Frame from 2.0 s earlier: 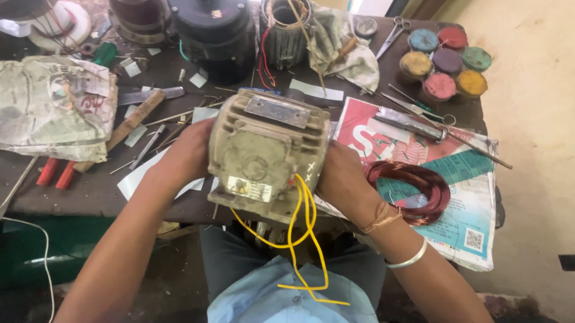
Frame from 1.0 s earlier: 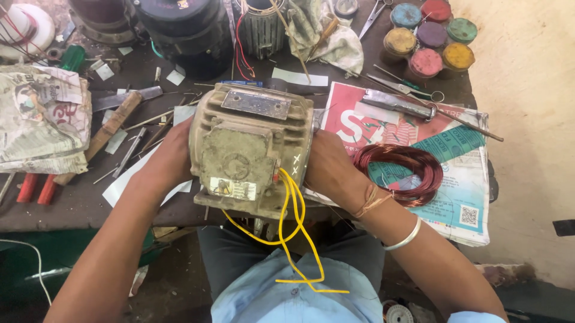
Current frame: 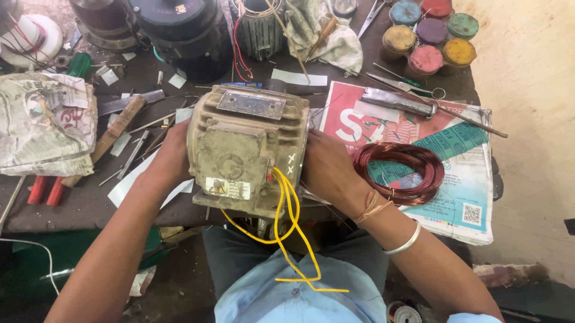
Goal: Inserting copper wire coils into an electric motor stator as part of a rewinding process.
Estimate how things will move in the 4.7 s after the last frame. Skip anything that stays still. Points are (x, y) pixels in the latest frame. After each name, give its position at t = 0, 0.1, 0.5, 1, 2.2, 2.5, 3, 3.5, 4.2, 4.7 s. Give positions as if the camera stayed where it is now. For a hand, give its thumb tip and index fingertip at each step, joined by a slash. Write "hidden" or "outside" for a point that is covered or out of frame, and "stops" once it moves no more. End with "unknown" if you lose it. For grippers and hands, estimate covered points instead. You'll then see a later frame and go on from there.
finned motor stator housing with yellow leads: (248, 150) (246, 149) (241, 152) (238, 152) (249, 150) (241, 155) (242, 149) (230, 145) (236, 143) (233, 147)
thin copper wire strand: hidden hidden (326, 216) (324, 216) (329, 211) (323, 212) (313, 212) (304, 215) (308, 217) (303, 219)
left hand: (219, 155)/(220, 126) (219, 153)/(219, 129) (207, 147)/(202, 121) (196, 144)/(189, 143) (211, 149)/(210, 138) (200, 148)/(196, 142) (202, 144)/(203, 135) (182, 129)/(193, 127) (180, 123)/(195, 123) (169, 122)/(189, 123)
right hand: (294, 163)/(293, 147) (293, 166)/(292, 151) (296, 160)/(303, 156) (293, 159)/(300, 154) (307, 160)/(313, 157) (297, 165)/(308, 162) (291, 162)/(304, 158) (295, 166)/(302, 166) (289, 155)/(302, 142) (286, 157)/(297, 147)

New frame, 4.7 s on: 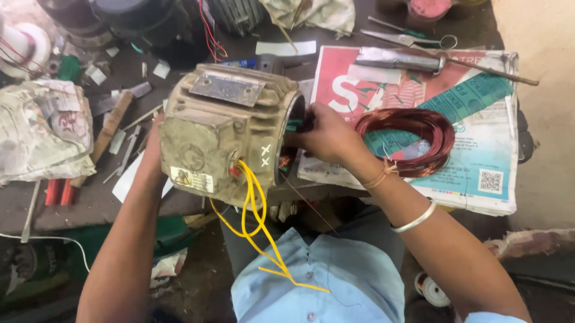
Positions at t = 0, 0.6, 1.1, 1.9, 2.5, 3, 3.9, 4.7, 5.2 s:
finned motor stator housing with yellow leads: (230, 135) (231, 133) (221, 132) (196, 152) (186, 156) (198, 152) (288, 116) (289, 108) (243, 127)
white insulation paper strip: hidden hidden hidden hidden hidden hidden (351, 35) (377, 69) (377, 69)
thin copper wire strand: (308, 204) (309, 201) (308, 198) (354, 142) (354, 141) (355, 141) (367, 150) (306, 138) (302, 130)
left hand: (172, 113)/(191, 112) (176, 112)/(193, 115) (174, 115)/(177, 98) (139, 112)/(145, 104) (137, 140)/(138, 130) (137, 113)/(136, 102) (333, 12)/(312, 14) (173, 105)/(156, 74) (133, 94)/(128, 82)
right hand: (286, 140)/(298, 128) (281, 139)/(304, 121) (350, 164)/(368, 143) (355, 159)/(372, 155) (354, 160)/(368, 155) (355, 160)/(369, 155) (367, 160)/(380, 155) (313, 175)/(312, 129) (311, 162)/(309, 120)

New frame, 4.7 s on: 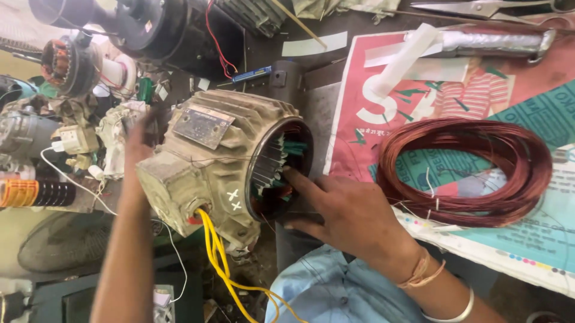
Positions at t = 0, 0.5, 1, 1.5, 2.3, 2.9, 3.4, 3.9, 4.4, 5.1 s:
finned motor stator housing with yellow leads: (229, 164) (235, 160) (231, 160) (231, 157) (206, 180) (193, 208) (203, 196) (220, 183) (224, 188) (218, 184)
thin copper wire strand: (286, 179) (284, 168) (277, 217) (291, 232) (288, 249) hidden hidden (268, 250) (293, 232) (285, 202)
left hand: (174, 143)/(160, 114) (152, 133)/(152, 120) (180, 127)/(181, 112) (190, 147)/(195, 129) (205, 213)/(159, 189) (204, 275)/(164, 256) (208, 249)/(181, 218) (210, 243)/(182, 211) (237, 294)/(212, 278) (288, 223)/(264, 205)
right hand: (291, 228)/(289, 171) (292, 209)/(288, 156) (290, 207)/(290, 163) (324, 232)/(324, 191) (314, 182)/(307, 153) (266, 196)/(256, 182) (256, 210)/(248, 210) (282, 231)/(281, 215) (310, 256)/(299, 234) (293, 224)/(291, 201)

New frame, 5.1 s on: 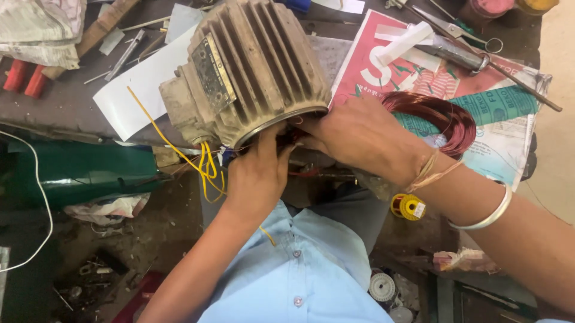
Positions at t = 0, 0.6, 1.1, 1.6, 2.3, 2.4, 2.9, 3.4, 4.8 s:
finned motor stator housing with yellow leads: (252, 76) (241, 73) (244, 70) (239, 72) (238, 72) (239, 73) (241, 75) (248, 71) (239, 71)
thin copper wire strand: (295, 126) (288, 118) (287, 116) (287, 114) (285, 114) (286, 116) (287, 117) (292, 113) (280, 132)
left hand: (290, 147)/(278, 120) (280, 143)/(274, 115) (280, 142)/(273, 116) (275, 139)/(268, 108) (278, 139)/(264, 106) (281, 139)/(265, 107) (281, 140)/(274, 110) (285, 137)/(269, 107) (267, 155)/(259, 137)
right hand: (305, 144)/(303, 125) (299, 129)/(291, 111) (306, 140)/(298, 126) (302, 133)/(290, 119) (297, 132)/(283, 113) (297, 133)/(282, 113) (302, 143)/(287, 124) (309, 133)/(295, 115) (302, 141)/(293, 123)

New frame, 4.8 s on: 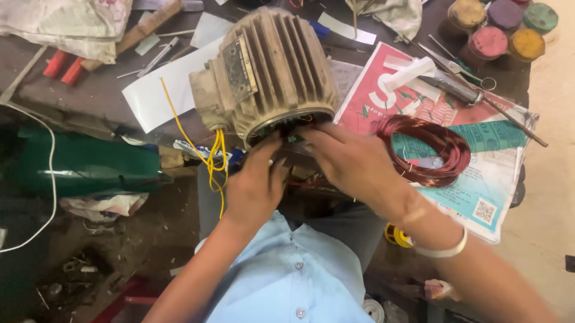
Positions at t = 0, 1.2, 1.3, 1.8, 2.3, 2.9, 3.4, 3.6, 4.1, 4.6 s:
finned motor stator housing with yellow leads: (268, 78) (262, 73) (262, 73) (261, 68) (263, 71) (269, 74) (274, 73) (274, 73) (272, 75) (266, 78)
thin copper wire strand: (295, 139) (291, 167) (291, 162) (290, 132) (284, 132) (304, 127) (297, 130) (294, 132) (286, 136) (287, 156)
left hand: (280, 160)/(276, 141) (280, 160)/(277, 152) (280, 155)/(277, 149) (276, 152)/(280, 139) (275, 162)/(278, 154) (286, 152)/(293, 129) (264, 170)/(262, 161) (150, 114)/(143, 105) (184, 57)/(198, 43) (185, 59)/(203, 55)
right hand: (315, 150)/(309, 132) (321, 159)/(328, 144) (309, 154)/(309, 132) (301, 131)/(308, 123) (292, 136)/(298, 128) (305, 126)/(323, 98) (332, 147)/(361, 123) (301, 156)/(300, 142) (291, 143)/(289, 133) (286, 157)/(297, 153)

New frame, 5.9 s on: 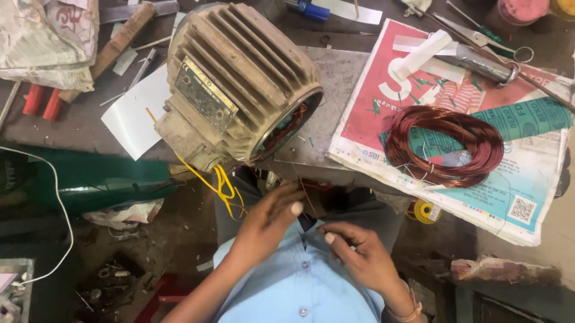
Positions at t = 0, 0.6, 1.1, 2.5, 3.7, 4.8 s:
finned motor stator housing with yellow leads: (238, 87) (238, 87) (251, 90) (282, 95) (277, 91) (286, 85)
thin copper wire strand: (307, 197) hidden hidden (255, 149) (233, 163) (246, 138)
left hand: (298, 208)/(297, 191) (119, 120)/(137, 89) (163, 105)/(188, 83) (228, 164)/(242, 150) (246, 241)/(250, 234) (215, 148)/(235, 135)
right hand: (329, 238)/(320, 233) (258, 183)/(292, 122) (270, 119)/(279, 85) (301, 27)/(300, 54) (240, 165)/(244, 144) (245, 160)/(263, 143)

